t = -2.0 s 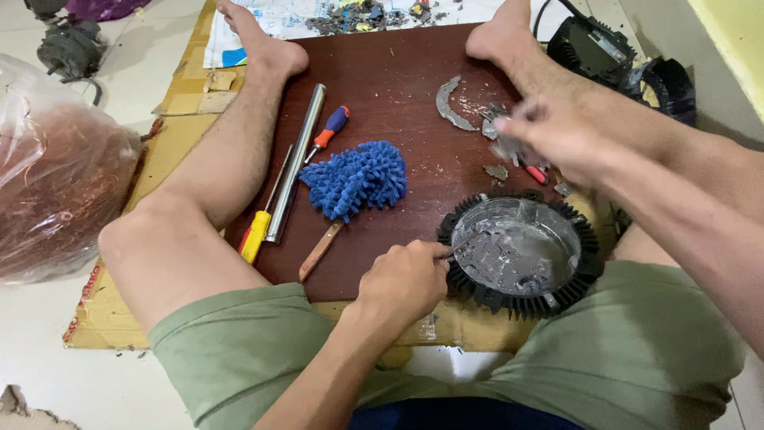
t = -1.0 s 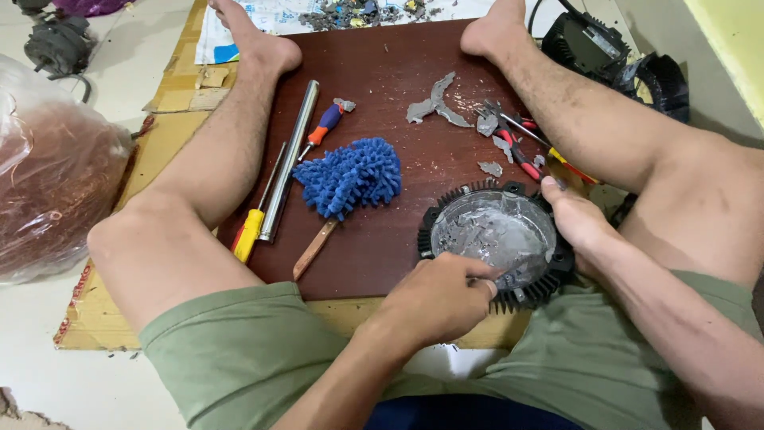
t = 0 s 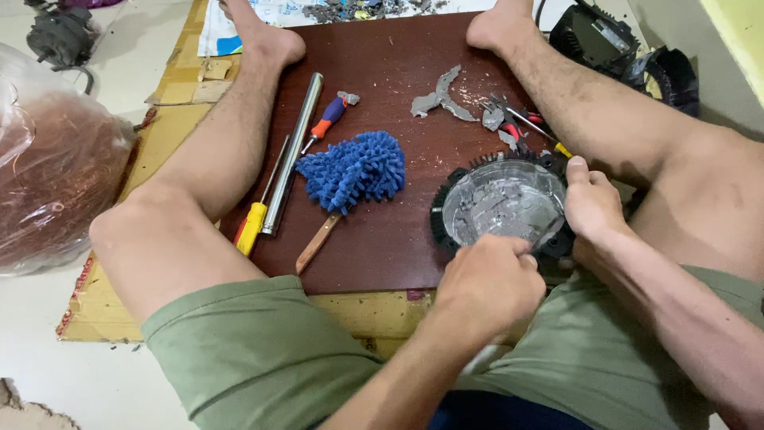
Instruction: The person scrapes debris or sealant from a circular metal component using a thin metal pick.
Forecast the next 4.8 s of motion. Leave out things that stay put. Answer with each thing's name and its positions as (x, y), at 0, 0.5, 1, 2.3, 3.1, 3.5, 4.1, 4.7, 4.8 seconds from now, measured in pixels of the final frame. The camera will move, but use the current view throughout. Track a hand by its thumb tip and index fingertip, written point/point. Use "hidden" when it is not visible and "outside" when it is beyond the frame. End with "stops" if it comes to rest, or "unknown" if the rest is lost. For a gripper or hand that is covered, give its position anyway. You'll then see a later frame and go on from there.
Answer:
round black finned metal housing: (504, 210) (512, 193) (507, 209) (507, 216) stops
thin metal pick: (532, 242) (549, 227) (533, 231) (508, 243) (526, 227) (522, 225) (516, 237) (512, 234) (511, 233)
thin curved grey sealant strip: hidden hidden hidden hidden hidden hidden (549, 201) (576, 96) (554, 112)
left hand: (525, 265)/(535, 257) (541, 247)/(550, 240) (519, 253)/(531, 268) (493, 260)/(510, 256) (499, 252)/(509, 259) (499, 240)/(515, 240) (497, 261)/(502, 264) (490, 261)/(498, 253) (490, 260)/(493, 263)
right hand: (578, 158)/(572, 185) (597, 164)/(585, 186) (569, 162)/(551, 182) (564, 166)/(565, 176) (557, 190)/(567, 180) (531, 235)/(541, 204) (551, 204)/(553, 203) (571, 106)/(555, 114) (538, 114)/(561, 132)

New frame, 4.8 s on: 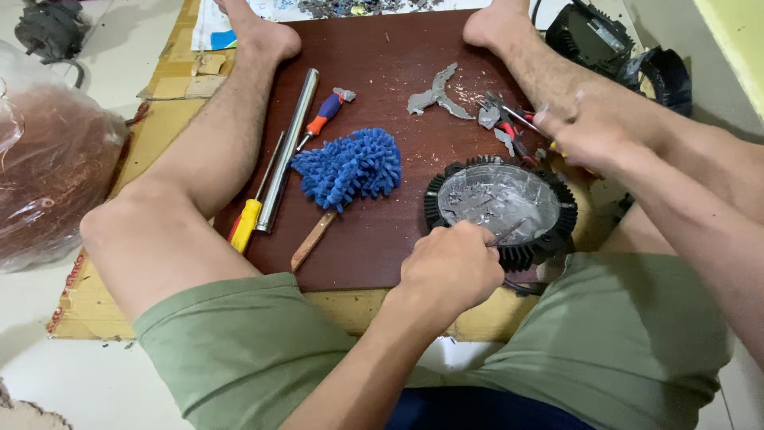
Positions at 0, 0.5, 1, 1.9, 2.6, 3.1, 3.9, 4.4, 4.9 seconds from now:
round black finned metal housing: (500, 211) (497, 219) (503, 221) (499, 220) (465, 196) (461, 197) (462, 185) (460, 184) (475, 179)
thin metal pick: (509, 231) (510, 233) (521, 236) (533, 221) hidden hidden hidden hidden (504, 225)
thin curved grey sealant strip: (552, 110) (527, 130) stops
left hand: (487, 258)/(491, 260) (489, 257)/(501, 268) (496, 258)/(512, 256) (518, 255)/(512, 261) (465, 229)/(441, 230) (498, 257)/(491, 262) (479, 247)/(474, 252) (486, 255)/(477, 255) (497, 258)/(499, 260)
right hand: (535, 112)/(558, 130) (531, 164)/(545, 179) (533, 174)/(552, 198) (549, 210)/(546, 202) (526, 198)/(528, 210) (525, 194)/(519, 211) (507, 216)/(495, 225) (498, 150)/(496, 147) (534, 163)/(541, 162)

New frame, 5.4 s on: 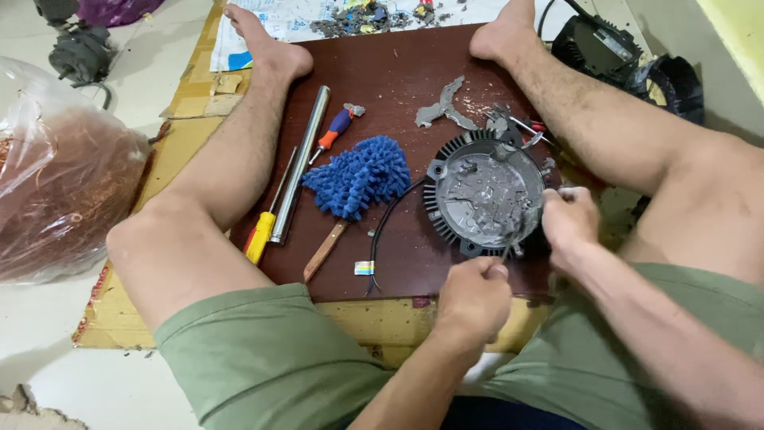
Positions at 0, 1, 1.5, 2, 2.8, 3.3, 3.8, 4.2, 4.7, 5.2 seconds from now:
round black finned metal housing: (487, 195) (472, 202) (467, 211) (464, 209) (469, 201) stops
thin metal pick: (509, 245) (494, 235) hidden hidden (506, 245) (506, 233) (489, 248) (489, 247) (486, 254) (482, 257)
left hand: (505, 271)/(512, 266) (480, 270)/(477, 272) (456, 238)/(439, 245) (482, 306)/(471, 319) (499, 299)/(501, 276) (503, 273)/(505, 256) (484, 282)/(488, 259) (480, 275)/(483, 260) (477, 277)/(482, 262) (472, 286)/(476, 266)
right hand: (547, 190)/(557, 193) (488, 146)/(500, 159) (491, 151)/(495, 164) (502, 156)/(492, 167) (530, 162)/(516, 183) (538, 168)/(519, 195) (508, 135)/(517, 154) (499, 154)/(520, 135) (507, 228)/(508, 227) (512, 131)/(507, 113)

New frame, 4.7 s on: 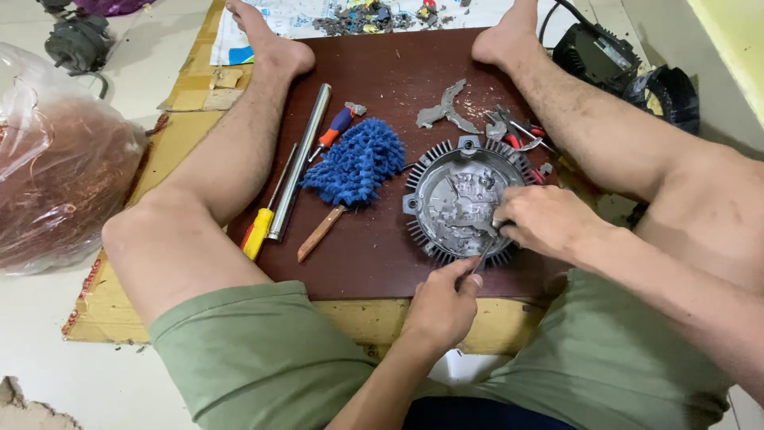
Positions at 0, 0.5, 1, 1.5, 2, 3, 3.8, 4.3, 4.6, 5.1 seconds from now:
round black finned metal housing: (469, 202) (469, 202) (463, 211) (463, 213) (453, 207) (456, 201) (456, 201) (460, 193) stops
thin metal pick: (483, 256) (480, 258) (478, 232) (485, 243) (493, 237) (485, 236) (481, 224) (418, 200) (417, 216) (431, 211)
left hand: (474, 278)/(479, 263) (469, 286)/(473, 267) (467, 262)/(473, 247) (481, 263)/(495, 258) (489, 277)/(491, 251) (482, 261)/(482, 251) (480, 250)/(485, 240) (407, 227)/(409, 213) (401, 238)/(410, 229) (428, 225)/(428, 222)
right hand: (503, 230)/(505, 229) (512, 134)/(508, 117) (478, 141)/(487, 164) (464, 149)/(474, 161) (502, 148)/(491, 169) (517, 161)/(521, 181) (507, 162)/(510, 168) (494, 134)/(505, 114) (471, 164)/(491, 133) (495, 160)/(492, 146)

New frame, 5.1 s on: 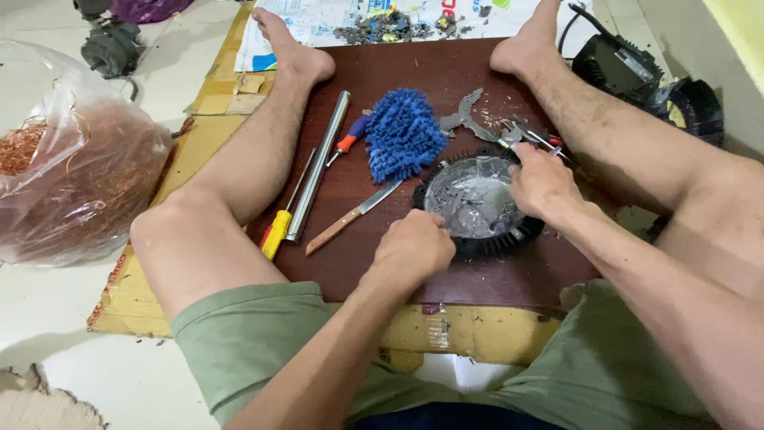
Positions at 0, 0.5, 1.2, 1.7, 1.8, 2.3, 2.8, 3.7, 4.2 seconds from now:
round black finned metal housing: (480, 203) (484, 198) (486, 194) (491, 207) (490, 209) (495, 205) (499, 220) stops
thin metal pick: (449, 219) hidden hidden (451, 197) (447, 206) (461, 216) (450, 239) stops
left hand: (446, 232)/(445, 230) (445, 223)/(450, 225) (446, 214)/(451, 215) (435, 212)/(439, 215) (434, 221)/(438, 221) (450, 237)/(453, 231) (435, 261)/(442, 250) (436, 255)/(442, 245) (432, 261)/(443, 258)
right hand: (514, 170)/(511, 156) (516, 167)/(515, 156) (520, 165)/(517, 148) (508, 172)/(507, 152) (496, 172)/(500, 142) (479, 216)/(472, 193) (484, 223)/(476, 203) (488, 212)/(480, 202) (487, 158)/(499, 167)

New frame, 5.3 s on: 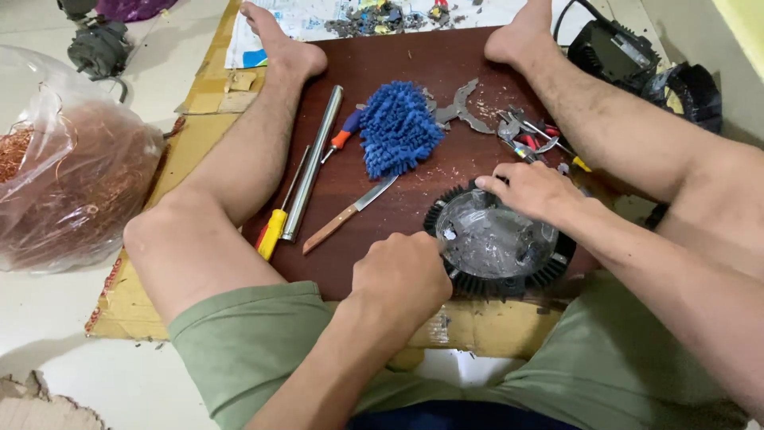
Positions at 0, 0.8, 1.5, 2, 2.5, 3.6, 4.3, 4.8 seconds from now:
thin metal pick: (446, 245) hidden hidden (436, 241) (434, 248) (444, 259) (457, 251) (465, 249)
left hand: (423, 266)/(425, 264) (449, 278)/(452, 275) (421, 266)/(422, 264) (417, 257)/(417, 257) (404, 273)/(421, 275) (420, 270)/(435, 269) (434, 276)/(453, 265) (457, 265)/(471, 258)
right hand: (479, 176)/(490, 185) (501, 166)/(516, 169) (495, 165)/(510, 167) (485, 173)/(500, 178) (478, 176)/(501, 183) (490, 186)/(501, 163) (507, 178)/(513, 167) (515, 173)/(512, 160)

